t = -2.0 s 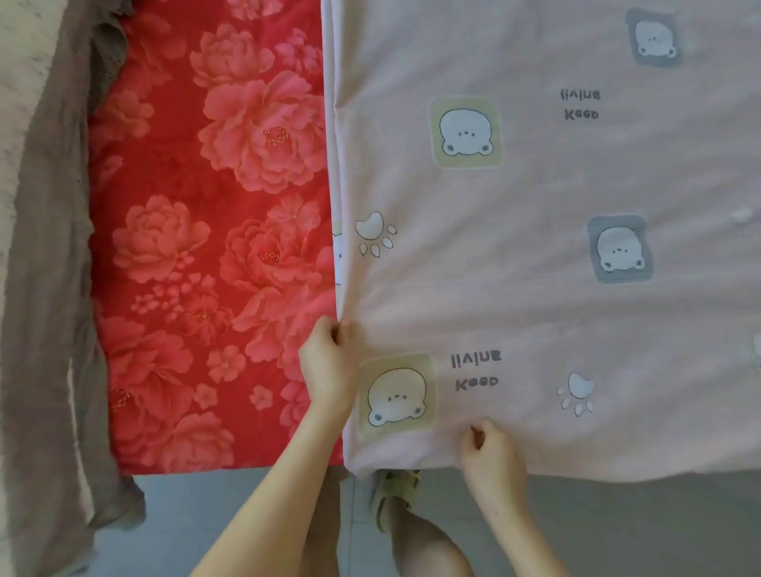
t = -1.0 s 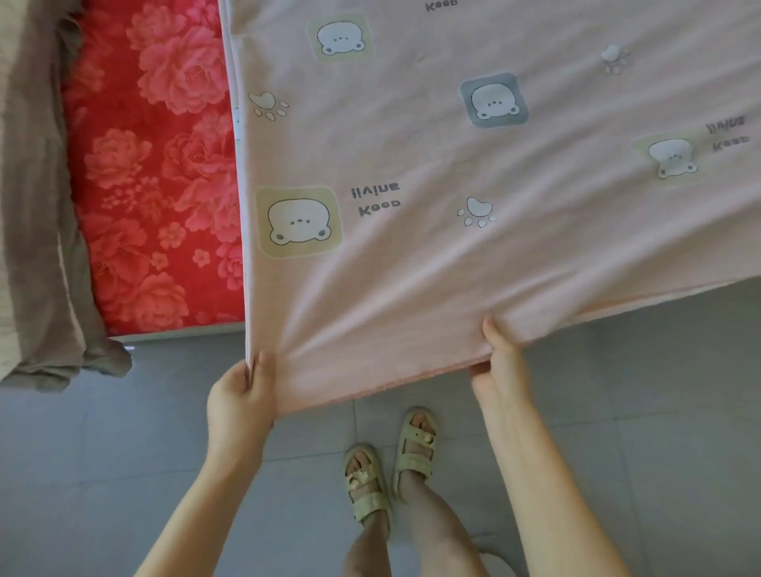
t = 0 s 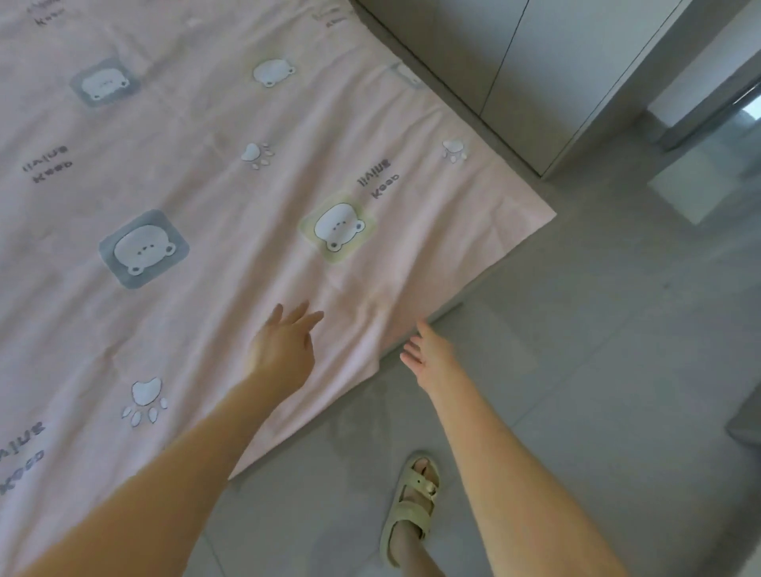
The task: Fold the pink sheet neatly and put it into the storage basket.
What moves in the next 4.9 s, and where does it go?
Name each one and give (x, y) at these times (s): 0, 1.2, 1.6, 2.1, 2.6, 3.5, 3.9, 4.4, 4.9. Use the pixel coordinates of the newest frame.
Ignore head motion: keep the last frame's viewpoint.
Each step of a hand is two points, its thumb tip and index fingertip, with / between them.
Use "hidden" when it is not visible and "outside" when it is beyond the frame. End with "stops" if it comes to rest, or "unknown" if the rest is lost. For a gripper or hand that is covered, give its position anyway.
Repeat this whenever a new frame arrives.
pink bear-print sheet: (178, 226) (339, 102) (375, 107) (418, 113) (433, 90) outside outside outside outside
left hand: (301, 326)/(320, 301) (463, 211)/(456, 190) (492, 162)/(478, 140) (483, 181)/(472, 161) (482, 180)/(471, 162) outside outside (112, 312)/(110, 348) outside
right hand: (414, 321)/(409, 329) (521, 229)/(530, 231) (537, 205)/(527, 231) (522, 217)/(525, 210) (548, 167)/(558, 162) outside outside outside outside

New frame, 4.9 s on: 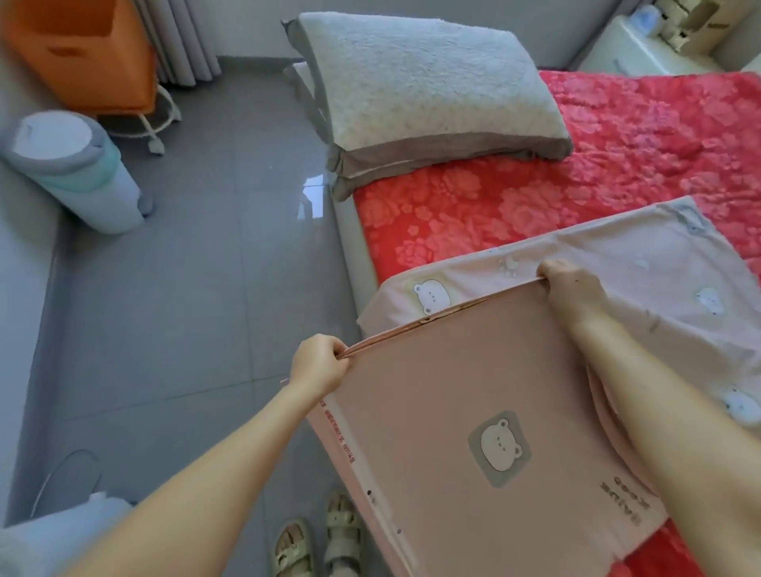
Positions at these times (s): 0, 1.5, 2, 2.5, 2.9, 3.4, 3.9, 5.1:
pink bear-print sheet: (523, 363) (549, 280) (594, 334) (654, 275) (657, 262) (647, 288) (653, 284) (688, 278)
left hand: (346, 355)/(349, 367) (451, 236)/(452, 243) (540, 273)/(550, 274) (616, 222)/(623, 223) (638, 186)/(630, 187) (647, 202)/(644, 187) (648, 194)/(648, 187) (655, 207)/(656, 205)
right hand: (546, 283)/(544, 285) (524, 306)/(520, 310) (625, 415)/(608, 422) outside (705, 217)/(706, 218) (655, 300)/(683, 310) (662, 299)/(680, 321) outside

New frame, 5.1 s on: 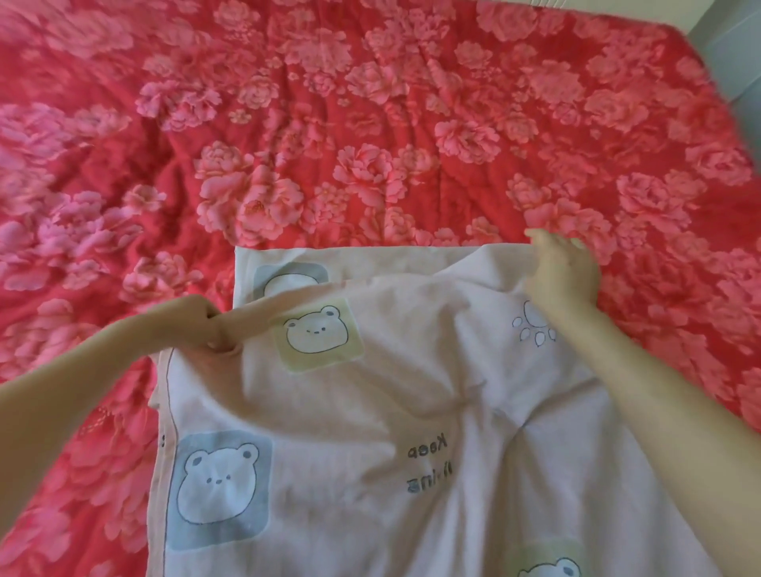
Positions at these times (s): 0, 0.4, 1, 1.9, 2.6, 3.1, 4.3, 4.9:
pink bear-print sheet: (416, 434) (406, 404) (430, 436) (421, 381) (390, 389) (415, 397) outside outside
left hand: (229, 343)/(225, 339) (234, 343)/(229, 337) (239, 441)/(237, 443) (269, 269)/(264, 281) (239, 267)/(233, 267) (386, 376)/(383, 338) outside outside
right hand: (535, 261)/(529, 243) (514, 279)/(498, 286) (643, 346)/(605, 341) (586, 238)/(597, 258) (541, 258)/(546, 261) (489, 372)/(478, 342) outside outside

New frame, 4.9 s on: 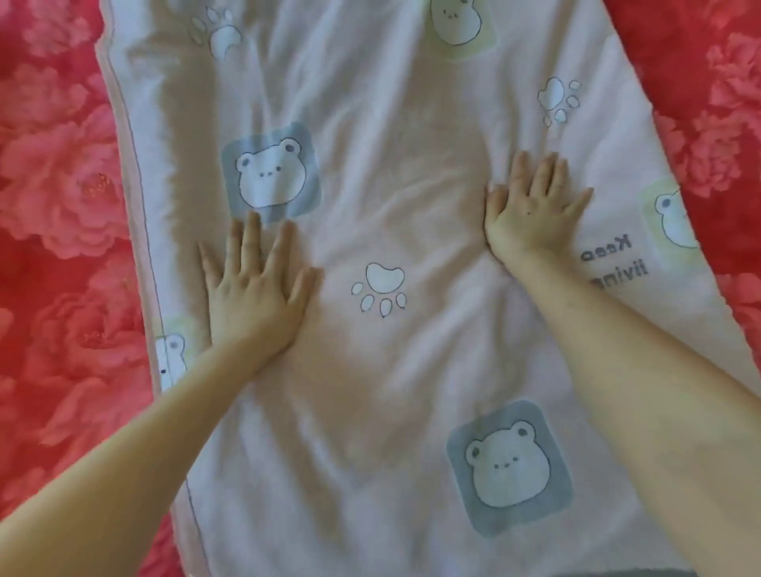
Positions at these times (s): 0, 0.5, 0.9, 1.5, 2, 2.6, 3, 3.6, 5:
pink bear-print sheet: (398, 250) (456, 328) (464, 395) (594, 576) hidden hidden outside outside (467, 91)
left hand: (309, 264)/(282, 220) outside outside outside unknown
right hand: (500, 185)/(527, 154) (760, 510)/outside (743, 544)/(748, 540) outside unknown

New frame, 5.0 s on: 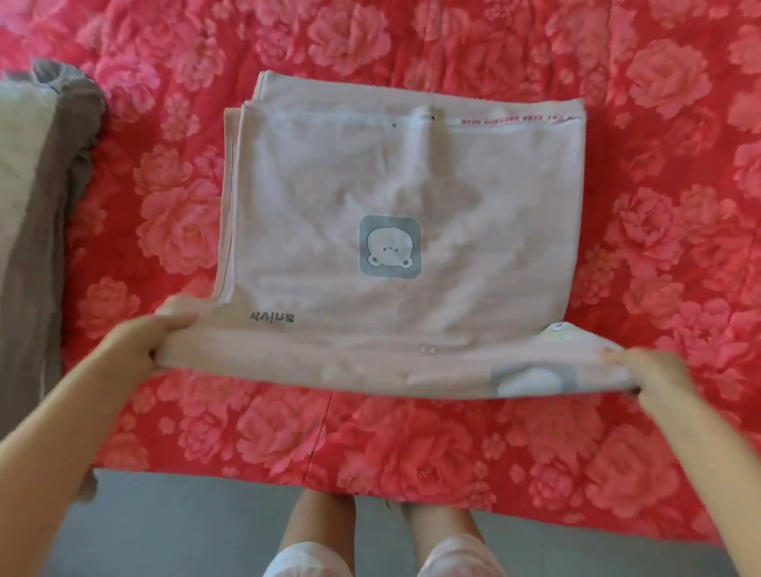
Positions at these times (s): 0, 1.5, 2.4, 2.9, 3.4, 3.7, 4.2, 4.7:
pink bear-print sheet: (398, 244) (420, 165) (374, 140) (291, 159) (298, 162) (301, 187) (256, 394) outside
left hand: (195, 315)/(188, 321) (351, 51)/(335, 58) (309, 174)/(309, 162) (235, 158)/(245, 195) (230, 190)/(207, 213) (216, 191)/(212, 221) (138, 405)/(137, 430) outside
right hand: (598, 348)/(609, 353) (617, 138)/(615, 144) (443, 102)/(460, 69) (245, 194)/(244, 192) (343, 164)/(392, 162) (353, 197)/(399, 185) (323, 381)/(359, 352) outside

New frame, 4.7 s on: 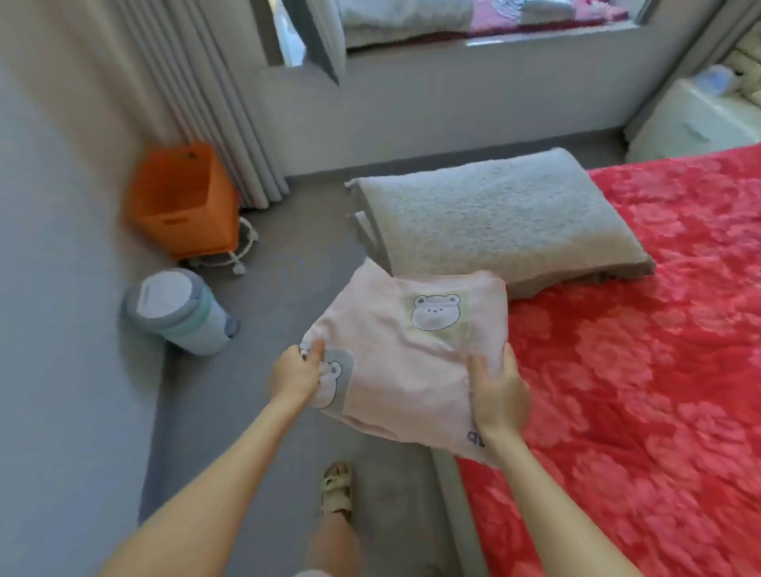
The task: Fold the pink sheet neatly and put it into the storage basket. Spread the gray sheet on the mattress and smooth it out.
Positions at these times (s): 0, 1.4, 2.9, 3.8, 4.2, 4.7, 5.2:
pink bear-print sheet: (407, 357) (168, 152) (187, 191) hidden hidden hidden hidden
left hand: (317, 336)/(309, 367) (150, 180)/(153, 184) (192, 200)/(197, 196) (307, 45)/(315, 54) (377, 32)/(386, 37) outside outside
right hand: (473, 349)/(500, 341) (172, 117)/(174, 114) (194, 169)/(195, 164) (349, 54)/(335, 52) (410, 64)/(403, 81) outside/(454, 6) outside

